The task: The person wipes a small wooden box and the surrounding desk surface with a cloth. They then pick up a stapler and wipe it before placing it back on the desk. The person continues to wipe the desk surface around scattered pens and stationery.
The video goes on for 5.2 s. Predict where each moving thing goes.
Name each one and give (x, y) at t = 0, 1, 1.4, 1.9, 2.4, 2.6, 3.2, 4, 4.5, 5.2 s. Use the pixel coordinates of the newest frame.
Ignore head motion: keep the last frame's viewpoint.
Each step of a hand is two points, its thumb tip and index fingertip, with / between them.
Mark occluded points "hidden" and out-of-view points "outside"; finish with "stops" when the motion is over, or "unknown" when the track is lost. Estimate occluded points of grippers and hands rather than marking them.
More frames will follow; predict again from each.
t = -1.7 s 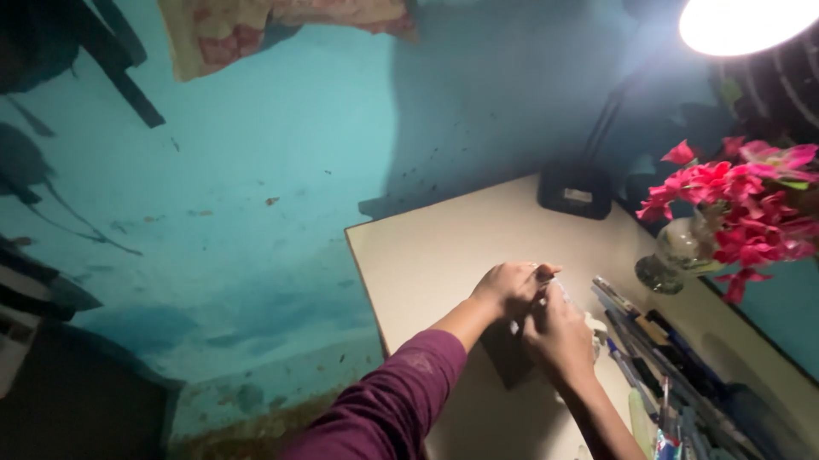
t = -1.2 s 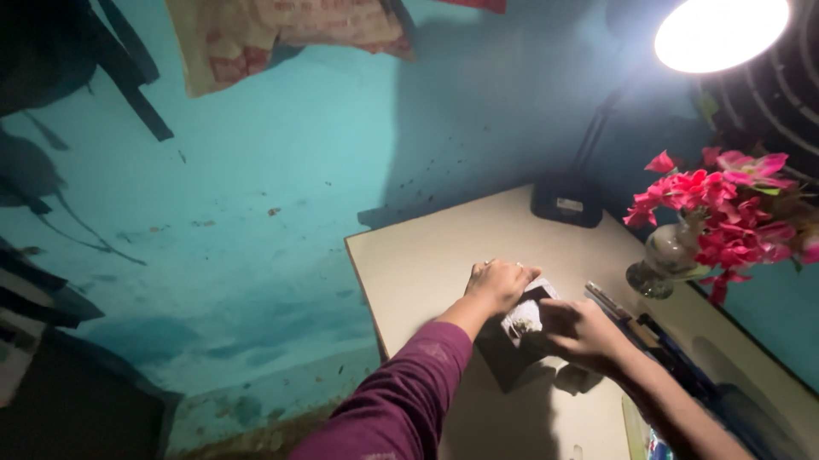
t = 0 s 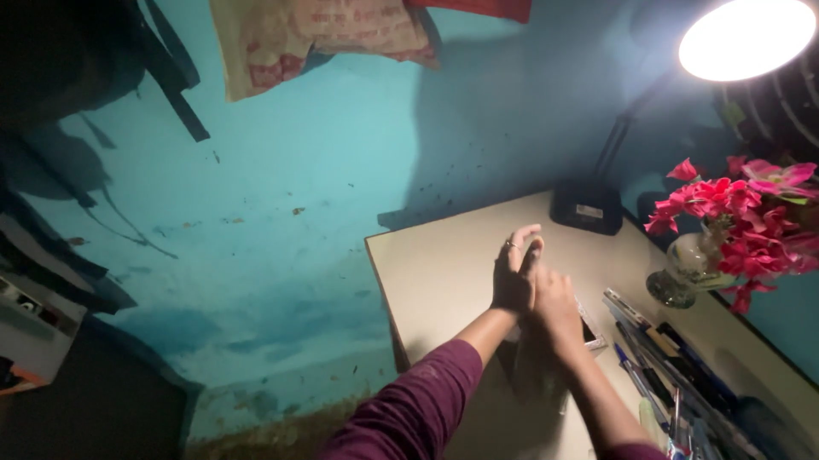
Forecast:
square wooden pen holder box: (553, 348) (567, 352) (591, 406) (565, 334) (535, 336) (541, 344) (541, 344) (541, 344) (541, 344) (570, 333)
crumpled grey-beige rag: (537, 355) (590, 371) outside outside outside outside outside outside hidden hidden
white cloth: hidden hidden hidden hidden outside outside outside outside outside (593, 351)
left hand: (539, 242)/(537, 229) (544, 295)/(531, 308) (556, 341)/(547, 358) (593, 357)/(574, 299) (590, 409)/(568, 338) outside outside outside (792, 396)/(785, 381) (555, 288)/(564, 290)
right hand: (529, 293)/(532, 278) (646, 333)/(649, 347) (682, 432)/(667, 425) (757, 452)/(739, 452) outside outside outside outside outside (543, 407)/(562, 352)

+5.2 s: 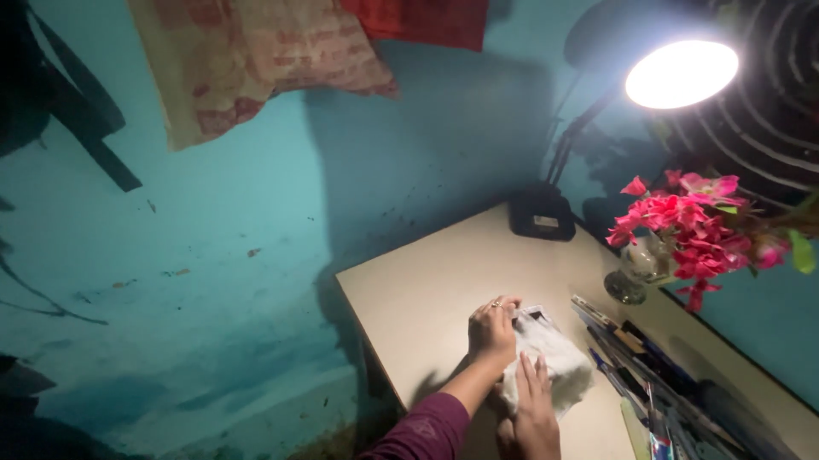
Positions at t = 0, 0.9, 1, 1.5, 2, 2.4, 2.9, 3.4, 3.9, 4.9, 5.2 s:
square wooden pen holder box: (527, 342) (535, 363) (540, 368) (519, 370) (521, 363) (519, 365) (521, 366) (513, 370) (519, 367) (506, 353) (536, 359)
white cloth: (550, 358) (509, 318) (508, 323) (515, 314) (545, 328) hidden hidden hidden hidden (598, 366) (589, 365)
left hand: (510, 303)/(517, 304) (448, 281)/(474, 287) (465, 285)/(480, 291) (514, 319)/(504, 314) (492, 316)/(495, 317) (492, 313)/(497, 320) (489, 318)/(496, 325) (482, 317)/(489, 324) (489, 314)/(496, 325) (564, 380)/(548, 344) (529, 303)/(527, 304)
right hand: (513, 419)/(523, 363) (481, 316)/(499, 325) (491, 299)/(504, 317) (518, 344)/(520, 334) (549, 346)/(552, 324) (509, 372)/(504, 362) (505, 379)/(502, 371) (505, 371)/(503, 364) (506, 377)/(503, 374) (606, 333)/(600, 332) (609, 331)/(610, 328)

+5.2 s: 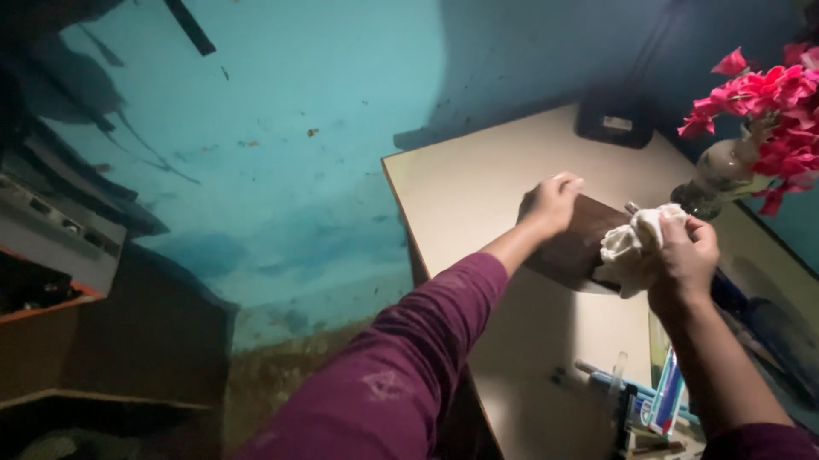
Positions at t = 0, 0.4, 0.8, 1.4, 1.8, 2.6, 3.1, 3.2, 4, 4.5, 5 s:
square wooden pen holder box: (578, 243) (564, 258) (555, 255) (557, 256) (558, 259) (552, 256) (562, 220) (555, 222) (555, 224) (554, 223) (539, 249)
white cloth: (636, 248) (543, 230) (618, 215) (603, 242) (613, 229) (597, 214) (607, 232) (593, 229) (586, 183) (595, 217) (593, 239)
left hand: (582, 179)/(581, 182) (523, 193)/(547, 212) (505, 197)/(534, 220) (507, 203)/(534, 223) (504, 200)/(531, 223) (515, 197)/(537, 216) (528, 199)/(510, 182) (515, 192)/(524, 195) (520, 189)/(522, 183) (515, 189)/(516, 184) (500, 190)/(497, 206)
right hand: (670, 213)/(673, 212) (532, 241)/(536, 219) (601, 224)/(620, 205) (568, 228)/(567, 210) (606, 241)/(612, 233) (591, 219)/(601, 208) (598, 232)/(612, 217) (589, 231)/(598, 214) (585, 175)/(588, 184) (598, 187)/(596, 195) (609, 213)/(597, 226)

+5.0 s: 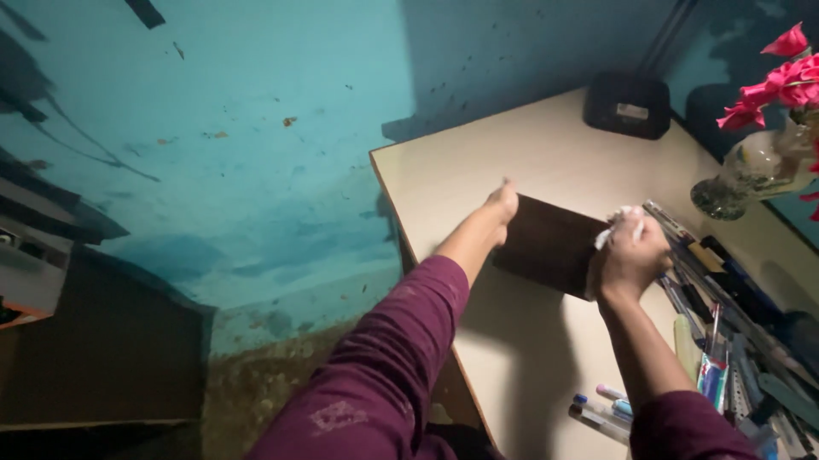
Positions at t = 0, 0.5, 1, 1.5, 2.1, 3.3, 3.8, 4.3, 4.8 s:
square wooden pen holder box: (550, 247) (578, 223) (588, 235) (589, 244) (578, 234) (557, 221) (552, 227) (573, 225) (559, 211)
white cloth: (614, 238) (634, 226) (613, 237) (616, 224) (642, 254) (651, 248) (592, 190) (639, 201) (579, 183)
left hand: (507, 179)/(504, 196) (538, 186)/(540, 189) (544, 182)/(545, 200) (543, 180)/(551, 201) (541, 182)/(541, 204) (522, 174)/(521, 196) (518, 177)/(517, 203) (522, 183)/(527, 208) (527, 178)/(535, 176)
right hand: (635, 210)/(619, 223) (645, 214)/(637, 224) (552, 199)/(563, 190) (564, 186)/(569, 189) (590, 206)/(595, 201) (602, 196)/(612, 183) (584, 166)/(588, 175) (651, 159)/(636, 168) (596, 141)/(595, 160)

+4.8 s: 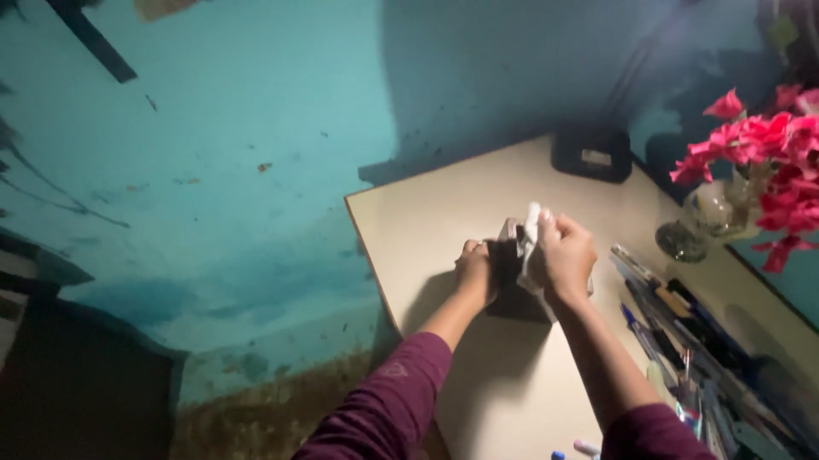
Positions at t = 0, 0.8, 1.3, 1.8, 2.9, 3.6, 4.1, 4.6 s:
square wooden pen holder box: (518, 275) (518, 287) (531, 285) (528, 295) (529, 285) (538, 256) (539, 272) (529, 299)
white cloth: (532, 250) (553, 239) (559, 232) (542, 240) (596, 231) (547, 265) (546, 274) hidden
left hand: (485, 244)/(493, 241) (543, 230)/(550, 221) (543, 231)/(527, 201) (537, 220)/(524, 207) (513, 329)/(485, 230) (507, 251)/(542, 257) (493, 267)/(529, 261) (468, 283)/(523, 310)
right hand: (543, 213)/(545, 229) (531, 264)/(531, 247) (553, 231)/(548, 231) (525, 271)/(543, 259) (606, 237)/(605, 224) (554, 280)/(555, 268) (546, 286)/(543, 266) (541, 285)/(526, 274)

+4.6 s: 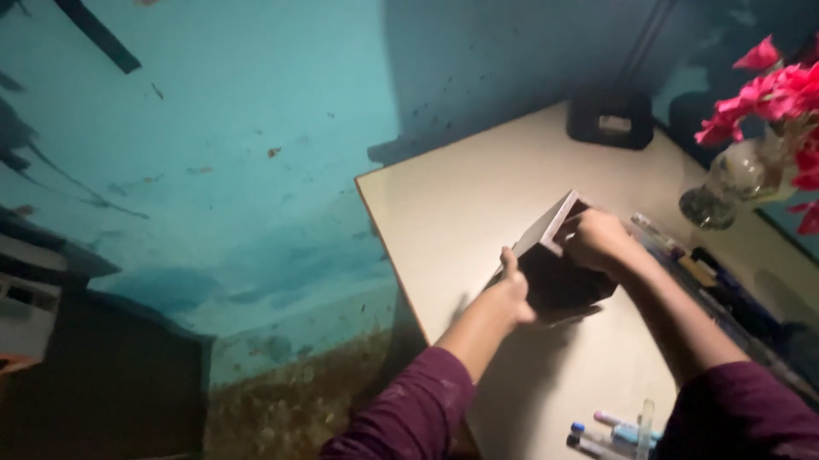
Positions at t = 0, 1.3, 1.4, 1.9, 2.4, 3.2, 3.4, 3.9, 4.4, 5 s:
square wooden pen holder box: (561, 262) (563, 242) (565, 242) (562, 252) (554, 252) (566, 229) stops
white cloth: hidden hidden hidden (598, 276) (567, 296) (766, 344) (663, 302) (674, 337) (624, 335) (578, 281)
bunch of pens and stationery: (710, 287) (710, 287) (710, 287) (710, 287) (710, 287) (710, 287) outside outside outside outside
left hand: (497, 247)/(554, 273) (593, 269)/(582, 185) (589, 269)/(578, 186) (593, 273)/(583, 193) (581, 268)/(588, 198) outside/(761, 296) (688, 326)/(653, 276) (681, 362)/(675, 308) (627, 355)/(621, 321) (577, 294)/(591, 264)
right hand: (574, 248)/(557, 236) (493, 302)/(489, 284) (523, 328)/(514, 316) (622, 251)/(630, 248) (599, 286)/(594, 278) (767, 317)/(748, 306) (741, 271)/(766, 267) (691, 338)/(721, 299) (739, 376)/(772, 358) (584, 295)/(589, 268)

